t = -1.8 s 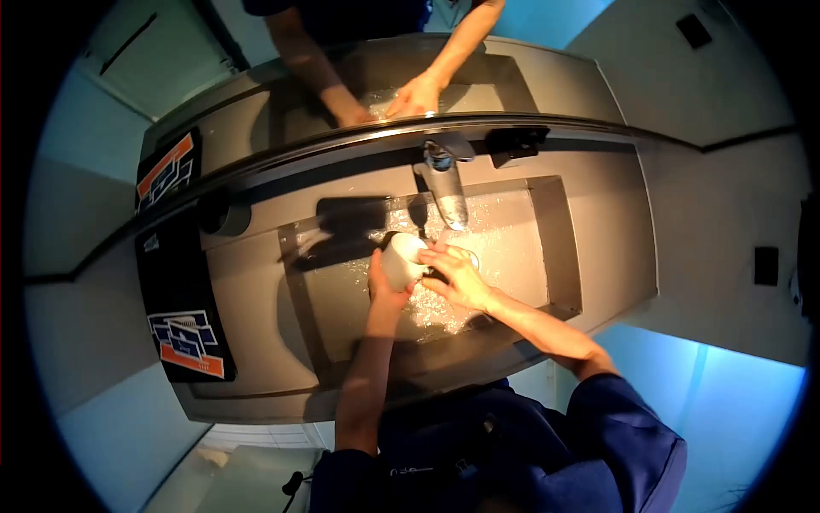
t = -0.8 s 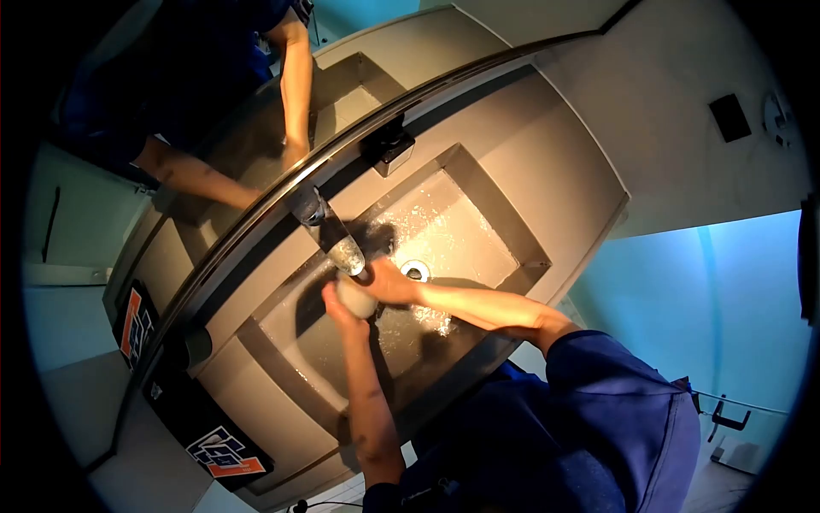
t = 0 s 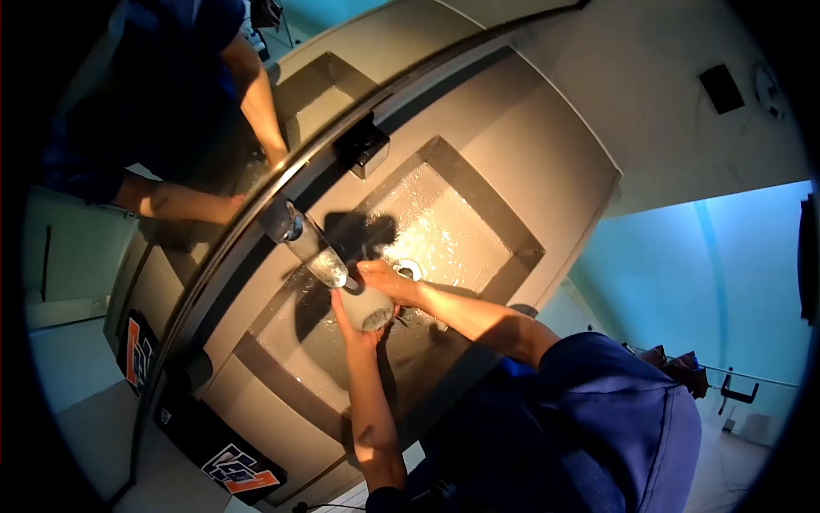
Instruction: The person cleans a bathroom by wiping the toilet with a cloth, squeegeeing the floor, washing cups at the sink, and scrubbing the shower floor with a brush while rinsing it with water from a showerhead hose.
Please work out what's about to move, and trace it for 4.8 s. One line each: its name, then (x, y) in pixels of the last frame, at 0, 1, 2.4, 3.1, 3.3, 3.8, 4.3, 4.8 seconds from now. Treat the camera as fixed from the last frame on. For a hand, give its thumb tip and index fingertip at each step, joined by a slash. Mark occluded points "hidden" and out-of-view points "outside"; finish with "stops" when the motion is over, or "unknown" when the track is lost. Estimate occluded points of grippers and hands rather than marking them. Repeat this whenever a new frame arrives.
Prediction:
light gray cup: (366, 307) (355, 302) (370, 283) (377, 307) (386, 324) (397, 324) (487, 147) (511, 134)
chrome sink faucet lever: (282, 221) (282, 221) (282, 221) (282, 221) (282, 220) (311, 239) (302, 233) (302, 233)
left hand: (331, 291)/(361, 279) (326, 300)/(342, 285) (339, 286)/(351, 273) (367, 301)/(378, 295) (356, 317)/(401, 311) (370, 317)/(408, 307) (514, 163)/(480, 135) (489, 170)/(470, 144)
right hand: (353, 276)/(352, 282) (363, 325)/(360, 270) (359, 294)/(374, 260) (364, 248)/(358, 209) (320, 254)/(282, 248) (354, 262)/(312, 256) (568, 259)/(566, 254) (567, 262)/(565, 255)

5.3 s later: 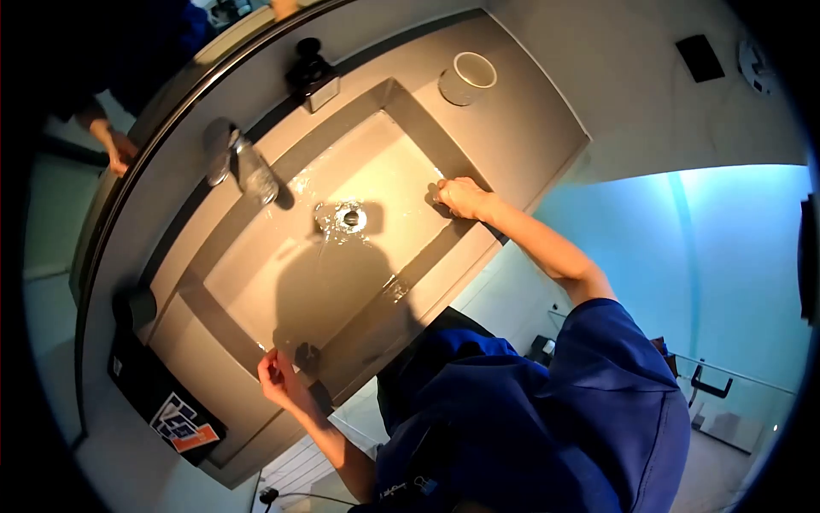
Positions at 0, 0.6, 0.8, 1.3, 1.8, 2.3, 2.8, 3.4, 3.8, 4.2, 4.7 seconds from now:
left hand: (278, 353)/(275, 350) (280, 378)/(278, 373) (286, 367)/(283, 362) (303, 352)/(301, 347) (426, 348)/(423, 341) (508, 360)/(504, 351) (489, 363)/(485, 351) (489, 354)/(486, 343) (491, 349)/(486, 338) (476, 340)/(473, 331) (449, 312)/(446, 309)
right hand: (449, 203)/(445, 202) (448, 207)/(446, 206) (458, 210)/(453, 208) (493, 202)/(495, 199) (522, 309)/(523, 305) (504, 283)/(496, 260) (545, 305)/(552, 282) (544, 296)/(546, 285) (539, 292)/(535, 292) (543, 282)/(531, 285) (477, 278)/(483, 272)

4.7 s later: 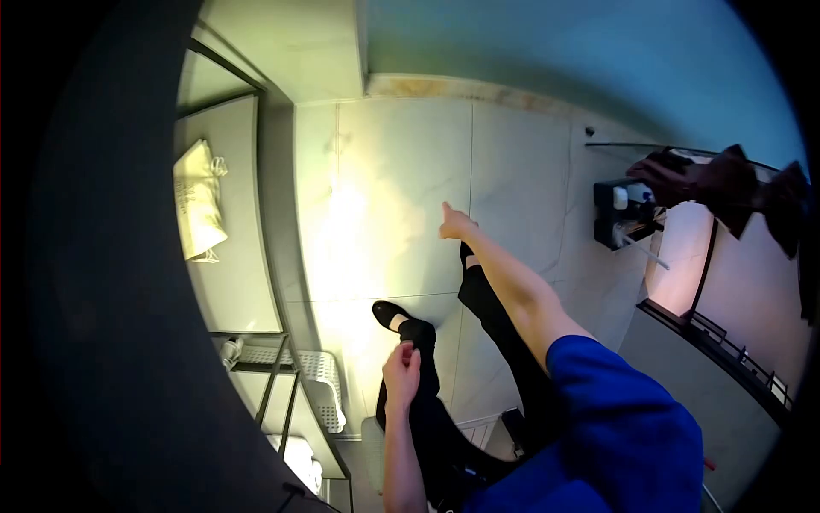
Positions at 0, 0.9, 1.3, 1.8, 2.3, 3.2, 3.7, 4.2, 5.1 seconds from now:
left hand: (416, 352)/(411, 346) (460, 225)/(469, 207) (462, 223)/(469, 206) (463, 284)/(452, 255) (502, 509)/(476, 486) outside (135, 489)/(131, 477) (136, 502)/(134, 494) outside
right hand: (435, 224)/(439, 198) (478, 221)/(478, 204) (581, 266)/(589, 262) (547, 223)/(513, 219) (491, 396)/(472, 336) unknown

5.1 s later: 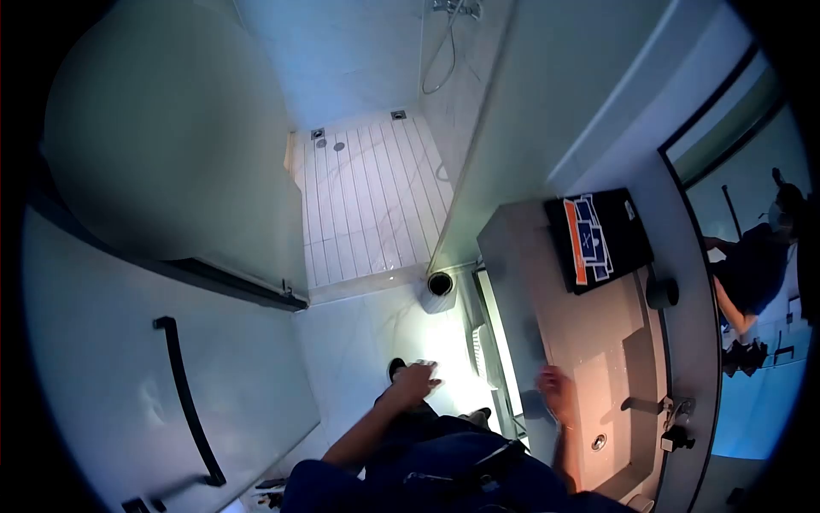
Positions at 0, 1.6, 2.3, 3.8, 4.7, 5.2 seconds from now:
chrome shower mixer lever: (452, 8) (452, 8) (452, 8) (438, 10) (437, 16) (426, 14)

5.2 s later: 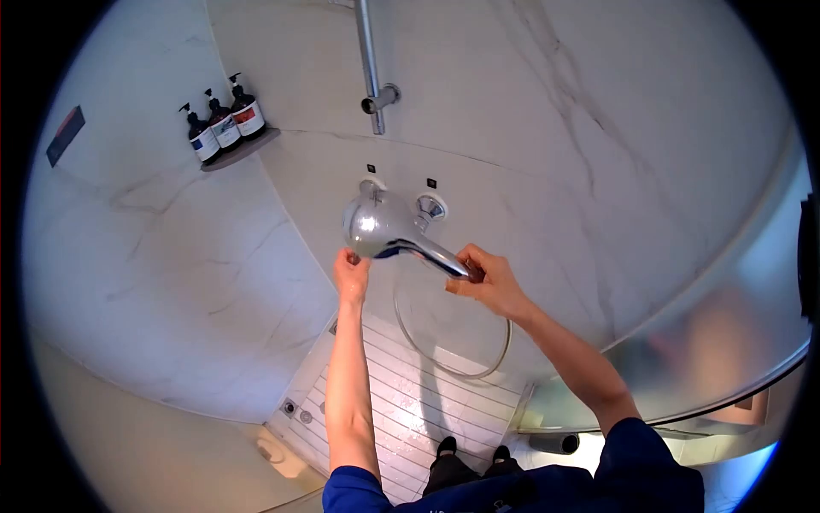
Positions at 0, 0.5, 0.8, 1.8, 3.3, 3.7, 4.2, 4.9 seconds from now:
chrome handheld showerhead with hose: (388, 230) (387, 209) (349, 240) (362, 216) (445, 214) (446, 241) (466, 220) (461, 223)
chrome shower mixer lever: (355, 255) (364, 248) (362, 248) (356, 251) (368, 230) (373, 244) stops
left hand: (363, 253)/(361, 249) (369, 259)/(362, 268) (346, 246)/(353, 242) (371, 259)/(349, 270) (385, 233)/(366, 235) (369, 221)/(373, 236) stops
right hand: (448, 286)/(461, 272) (443, 269)/(458, 257) (417, 287)/(429, 271) (427, 272)/(438, 258) (465, 275)/(471, 278) (458, 293)/(463, 300) (476, 277)/(481, 285) (478, 276)/(483, 279)

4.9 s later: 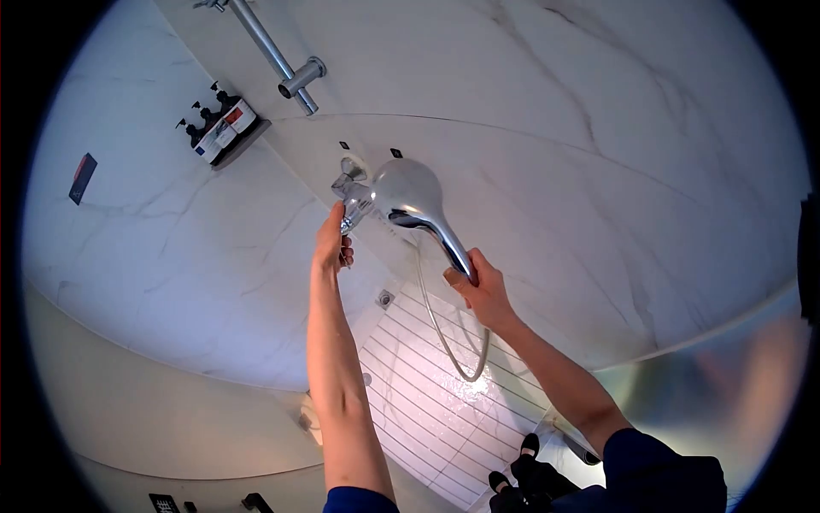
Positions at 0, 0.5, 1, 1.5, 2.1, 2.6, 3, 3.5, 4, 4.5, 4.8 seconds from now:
chrome handheld showerhead with hose: (414, 204) (357, 218) (387, 196) (580, 327) (592, 361) (578, 382) (540, 394) (480, 417) (431, 455) (414, 441) (415, 434)
chrome shower mixer lever: (348, 223) (348, 234) (347, 244) (349, 223) (335, 204) hidden hidden hidden hidden hidden hidden
left hand: (338, 203)/(349, 223) (335, 223)/(344, 229) (336, 206)/(345, 223) (345, 202)/(340, 213) (356, 246)/(330, 242) outside (476, 499)/(477, 498) (435, 424)/(448, 414) (421, 459)/(423, 457) (405, 444)/(410, 447) (408, 448)/(412, 440)
right hand: (446, 271)/(460, 273) (416, 279)/(436, 270) (448, 266)/(462, 261) (554, 375)/(561, 381) (563, 395)/(569, 401) (546, 410)/(554, 413) (518, 424)/(521, 426) (475, 454)/(484, 447) (414, 448)/(413, 451) (416, 425)/(423, 435) (405, 451)/(396, 449)

